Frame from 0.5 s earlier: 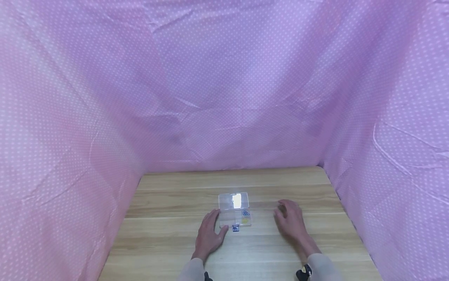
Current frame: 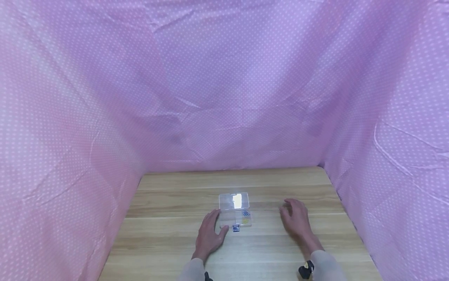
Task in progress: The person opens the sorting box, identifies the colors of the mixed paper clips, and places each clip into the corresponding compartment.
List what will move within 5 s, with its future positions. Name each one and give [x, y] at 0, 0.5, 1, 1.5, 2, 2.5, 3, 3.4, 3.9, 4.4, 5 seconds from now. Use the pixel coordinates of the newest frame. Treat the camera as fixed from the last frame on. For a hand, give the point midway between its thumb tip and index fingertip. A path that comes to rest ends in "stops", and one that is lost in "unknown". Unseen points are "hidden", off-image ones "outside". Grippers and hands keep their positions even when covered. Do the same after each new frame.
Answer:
small green paper clip: hidden hidden hidden hidden hidden [284, 206] [282, 206] [276, 203] [265, 204] [254, 204] [244, 207]
right hand: [283, 206] [284, 206] [283, 207] [283, 209] [284, 209] [285, 209] [282, 208] [277, 206] [264, 207] [254, 209] [242, 212]

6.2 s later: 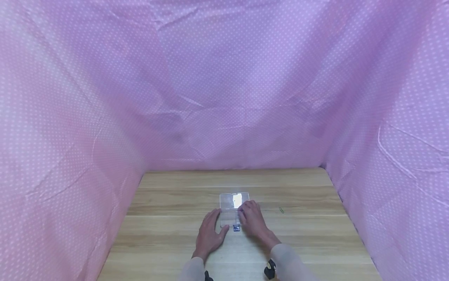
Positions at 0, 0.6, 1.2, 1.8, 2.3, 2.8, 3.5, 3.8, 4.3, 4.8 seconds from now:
right hand: [237, 214] [237, 214] [239, 212] [249, 210] [260, 209] [272, 209] [282, 209] stops

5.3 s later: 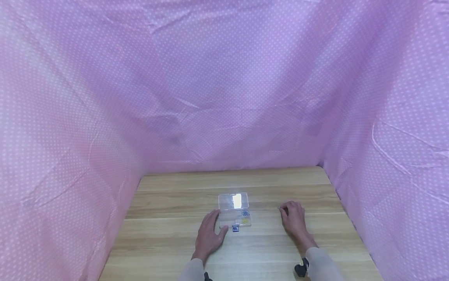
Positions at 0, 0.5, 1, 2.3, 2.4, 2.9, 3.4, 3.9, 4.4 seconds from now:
small green paper clip: [279, 208] [278, 208] [274, 206] [249, 205] [247, 206] [241, 208] [238, 209] stops
right hand: [280, 211] [279, 211] [275, 209] [248, 209] [247, 209] [239, 212] [237, 214] stops

